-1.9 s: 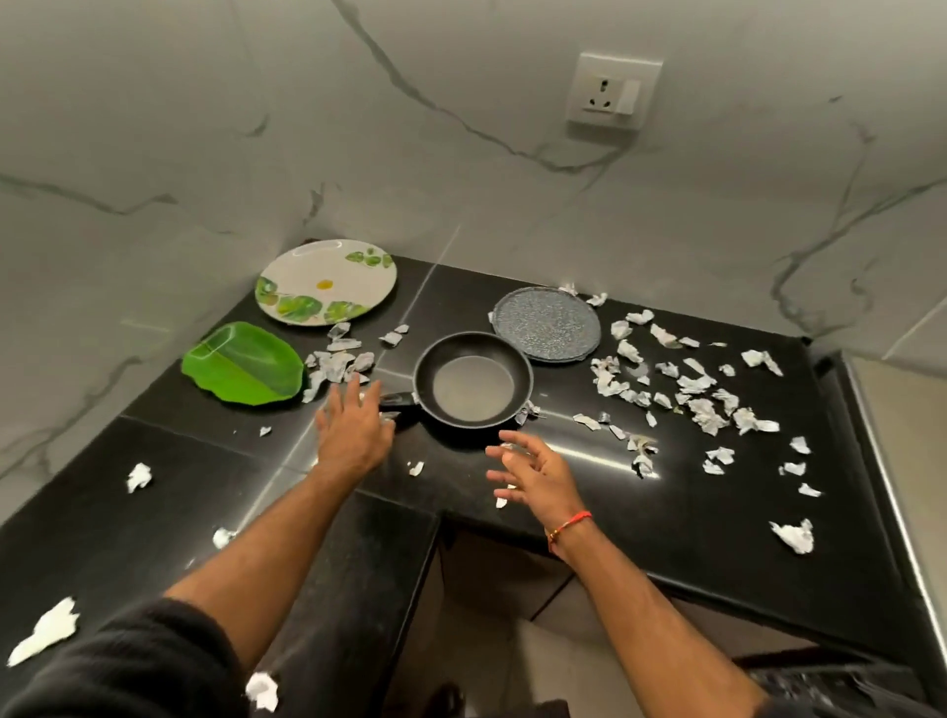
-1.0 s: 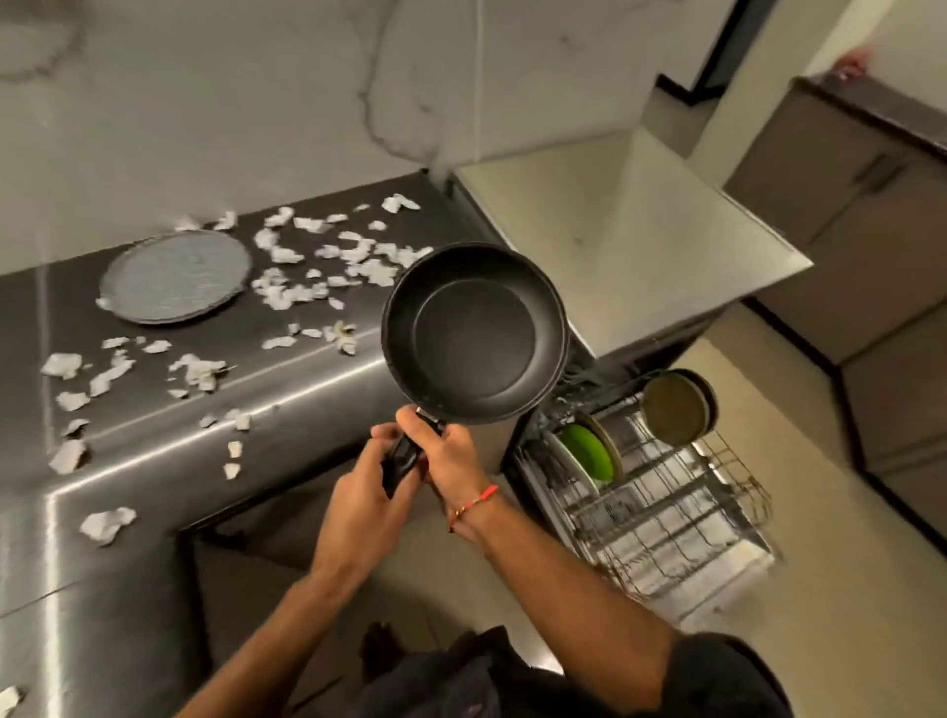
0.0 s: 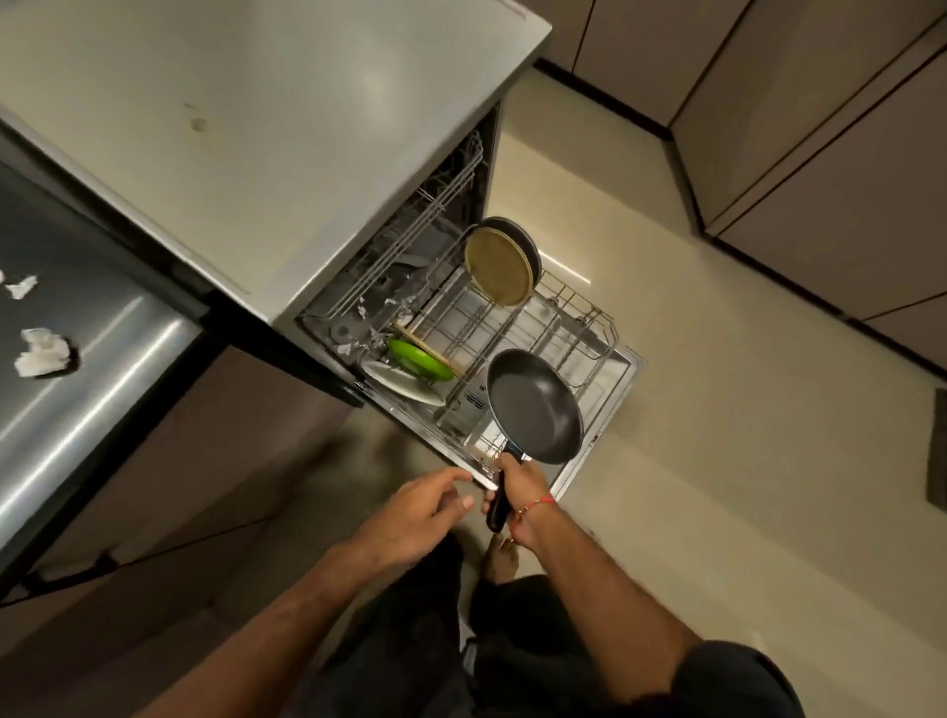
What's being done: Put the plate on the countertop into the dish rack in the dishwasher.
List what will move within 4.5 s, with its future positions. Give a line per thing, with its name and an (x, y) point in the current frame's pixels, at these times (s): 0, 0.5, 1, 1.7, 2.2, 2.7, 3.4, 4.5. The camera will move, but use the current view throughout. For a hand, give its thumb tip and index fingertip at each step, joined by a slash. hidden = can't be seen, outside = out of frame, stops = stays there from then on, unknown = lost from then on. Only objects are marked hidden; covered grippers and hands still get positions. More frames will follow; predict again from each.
black frying pan: (534, 406) (512, 351) (500, 347) (498, 356) stops
left hand: (475, 493)/(480, 476) (476, 416)/(480, 408) (467, 432)/(472, 426) (466, 443)/(473, 434) (321, 552)/(316, 524) outside outside outside
right hand: (497, 463)/(498, 468) (492, 388)/(502, 384) (479, 400)/(472, 381) (502, 415)/(488, 406) (347, 506)/(315, 512) outside outside outside

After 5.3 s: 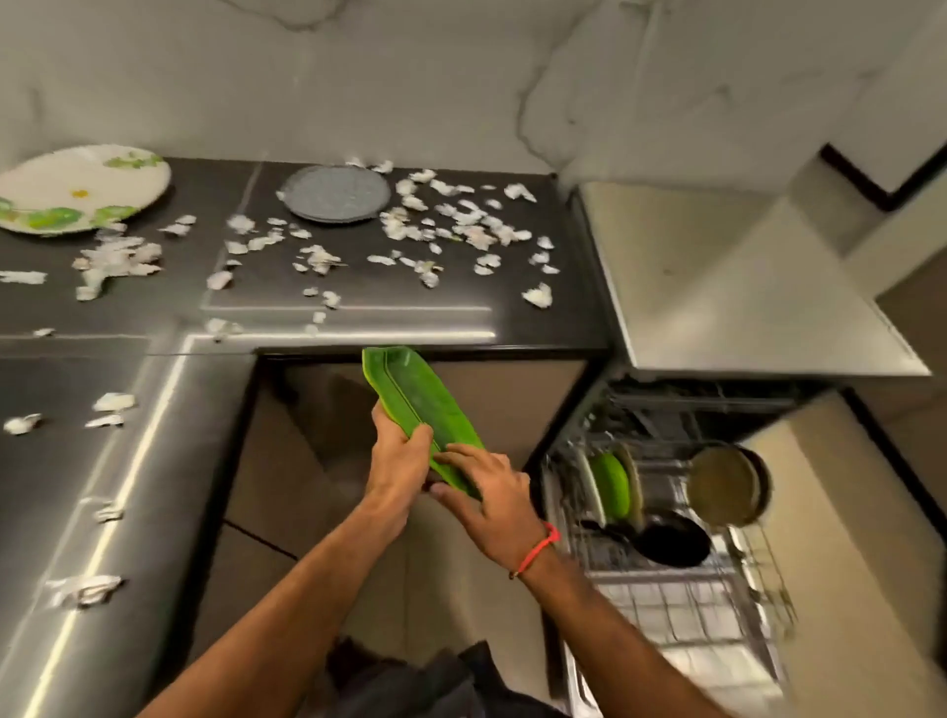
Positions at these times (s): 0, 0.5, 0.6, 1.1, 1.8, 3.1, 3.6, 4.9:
green leaf-shaped plate: (422, 410) (667, 563) (683, 577) (669, 578) (612, 554) hidden hidden hidden
gray speckled plate: (336, 194) (336, 194) (336, 194) (336, 194) (336, 194) (336, 194) (336, 194) (331, 176)
left hand: (421, 430)/(401, 401) (682, 604)/(647, 551) (693, 613)/(669, 569) (684, 601)/(670, 579) (619, 581)/(609, 568) (524, 542)/(527, 525) (227, 437)/(232, 415) (236, 232)/(235, 220)
right hand: (435, 483)/(438, 455) (679, 650)/(668, 618) (687, 665)/(674, 635) (675, 641)/(664, 614) (608, 610)/(608, 588) (567, 530)/(550, 528) (282, 394)/(259, 383) (314, 183)/(322, 189)

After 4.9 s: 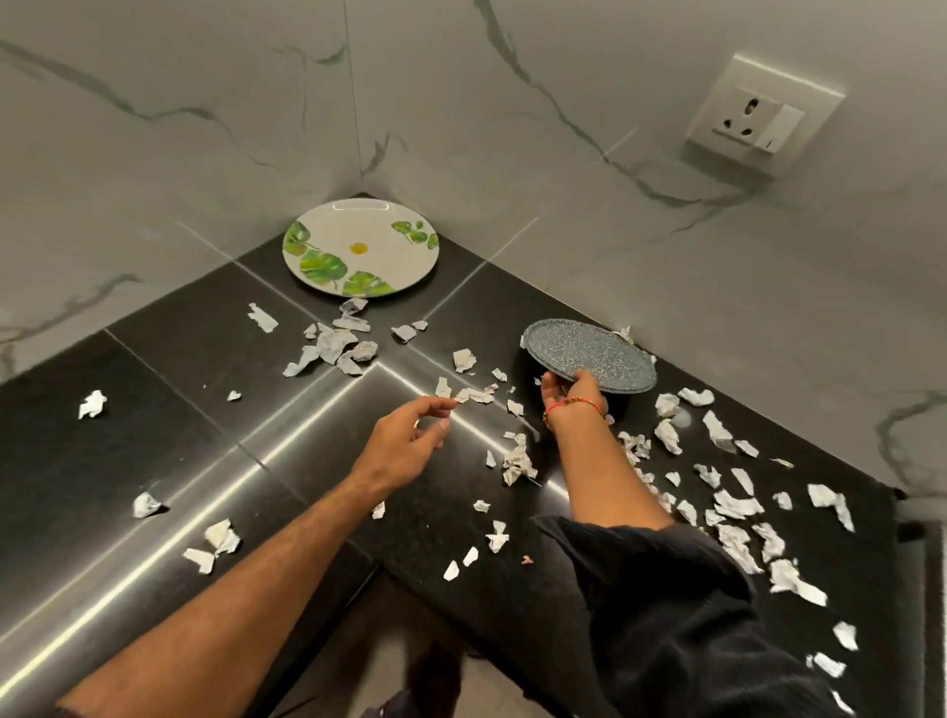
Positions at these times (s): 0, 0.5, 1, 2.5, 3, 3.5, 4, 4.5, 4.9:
gray speckled plate: (589, 355) (445, 559) outside outside outside outside outside outside outside
left hand: (444, 424)/(454, 404) (346, 506)/(344, 476) outside outside outside outside outside outside outside
right hand: (566, 374)/(570, 378) (512, 598)/(505, 588) outside unknown

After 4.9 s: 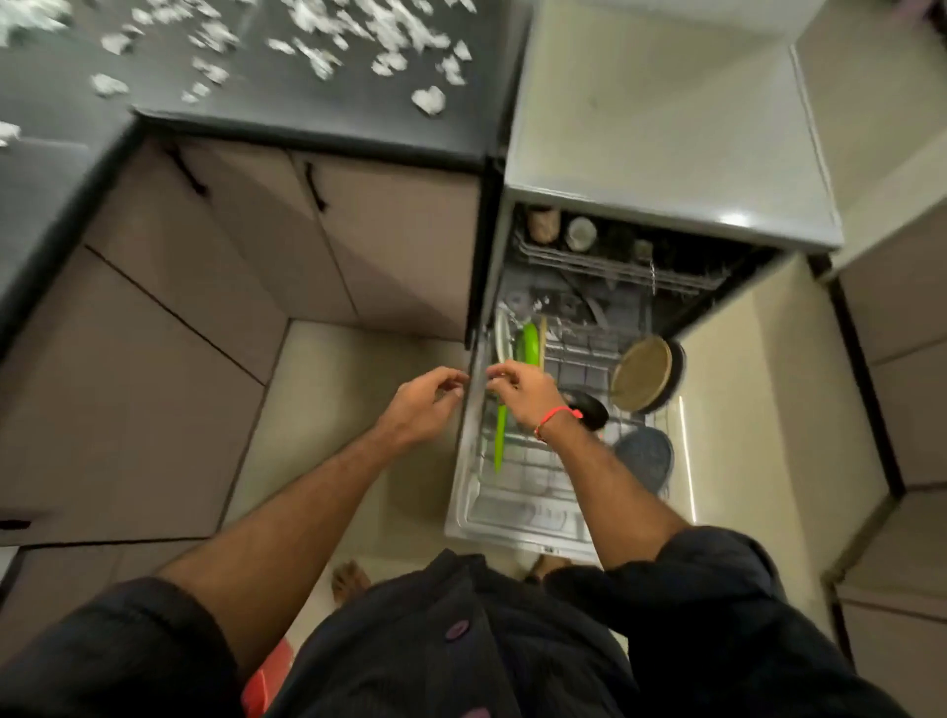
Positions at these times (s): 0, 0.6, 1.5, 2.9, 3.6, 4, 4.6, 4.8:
white plate with leaf print: outside outside outside outside (84, 0) (195, 29) (380, 215) (419, 253)
left hand: (457, 395)/(464, 384) (128, 212)/(135, 195) outside outside outside (79, 11)/(85, 19) (279, 173)/(282, 179) (324, 214)/(326, 211)
right hand: (494, 388)/(485, 381) (172, 189)/(154, 185) outside outside outside (234, 7)/outside (434, 226)/(472, 204) (466, 275)/(502, 250)

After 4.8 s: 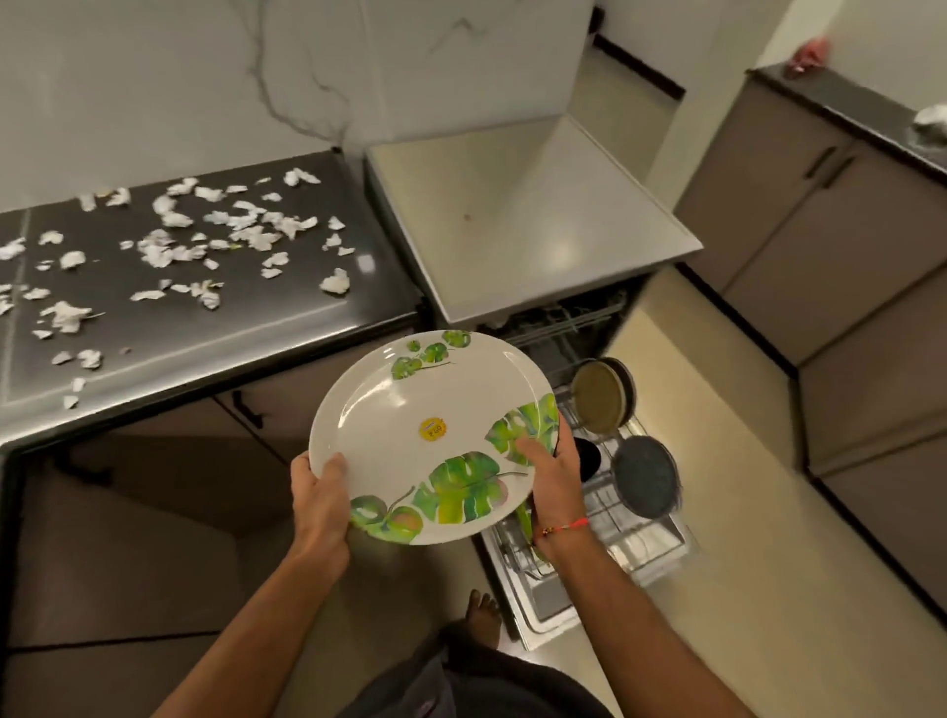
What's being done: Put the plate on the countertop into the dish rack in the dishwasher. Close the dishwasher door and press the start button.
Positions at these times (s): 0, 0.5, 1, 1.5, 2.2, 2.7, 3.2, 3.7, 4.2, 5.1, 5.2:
black frying pan: (587, 459) (587, 459) (587, 459) (587, 459) (587, 459) (587, 459) (587, 459) (587, 459) (562, 429) (516, 355) (510, 348)
green leaf-shaped plate: (525, 521) (525, 521) (525, 521) (525, 521) (525, 521) (525, 521) (525, 521) (525, 521) (518, 477) (482, 384) (478, 379)
gray speckled plate: (645, 475) (645, 475) (645, 475) (645, 475) (645, 475) (645, 475) (645, 475) (649, 458) (653, 439) (589, 361) (582, 353)
white plate with leaf print: (434, 435) (506, 537) (667, 503) (672, 439) (635, 466) (636, 465) (637, 465) (637, 465) (619, 434) (563, 350) (558, 342)
large wire dishwasher rack: (604, 489) (604, 489) (604, 489) (604, 489) (604, 489) (604, 489) (604, 489) (598, 449) (580, 426) (517, 366) (510, 359)
left hand: (337, 458)/(331, 452) (423, 555)/(412, 545) (619, 539)/(590, 526) (662, 508)/(647, 483) (632, 541)/(615, 518) (608, 543)/(598, 524) (553, 567)/(537, 573) (546, 568)/(527, 573) (534, 531)/(515, 528) (488, 421)/(483, 418) (485, 414)/(479, 409)
right hand: (513, 444)/(529, 404) (587, 572)/(614, 528) (728, 536)/(726, 509) (708, 464)/(705, 443) (661, 488)/(660, 463) (667, 499)/(675, 490) (613, 534)/(628, 544) (607, 540)/(621, 539) (589, 499)/(591, 499) (529, 387)/(532, 391) (525, 381)/(528, 384)

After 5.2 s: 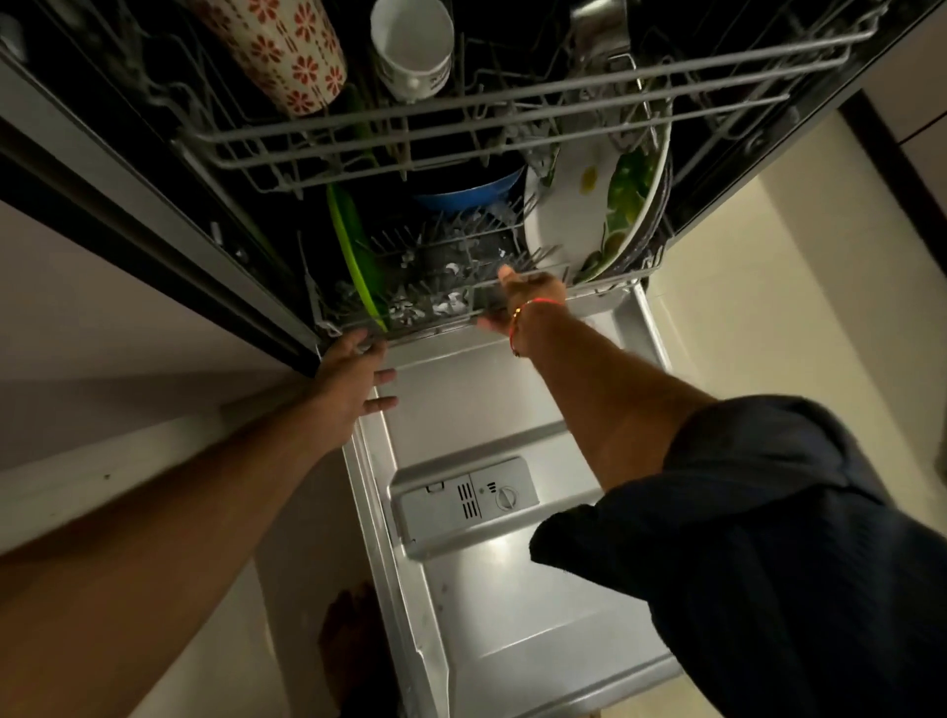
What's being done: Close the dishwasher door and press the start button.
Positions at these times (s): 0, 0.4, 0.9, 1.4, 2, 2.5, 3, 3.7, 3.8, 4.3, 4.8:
black frying pan: (466, 179) (457, 161) (465, 169) (465, 169) (465, 169) (465, 169) (465, 169) hidden hidden hidden hidden
gray speckled plate: (656, 215) (637, 197) (643, 198) (643, 198) (643, 198) (643, 198) (643, 198) hidden hidden hidden hidden
white plate with leaf print: (595, 181) (577, 164) (585, 181) (585, 181) (585, 181) (585, 181) (585, 181) hidden hidden hidden hidden
large wire dishwasher rack: (476, 215) (469, 190) (453, 229) (453, 229) (453, 229) (453, 229) (453, 229) hidden hidden hidden hidden
steel dishwasher door: (525, 486) (525, 486) (525, 486) (525, 486) (555, 514) (594, 553) (696, 471) (590, 214) (567, 199) (538, 185) (534, 189)
left hand: (382, 345)/(376, 328) (359, 337)/(344, 292) (442, 511)/(436, 448) outside/(483, 706) outside outside outside unknown
right hand: (494, 271)/(503, 281) (489, 302)/(493, 255) (551, 447)/(545, 428) (645, 713)/(663, 673) (610, 669)/(592, 661) outside outside unknown

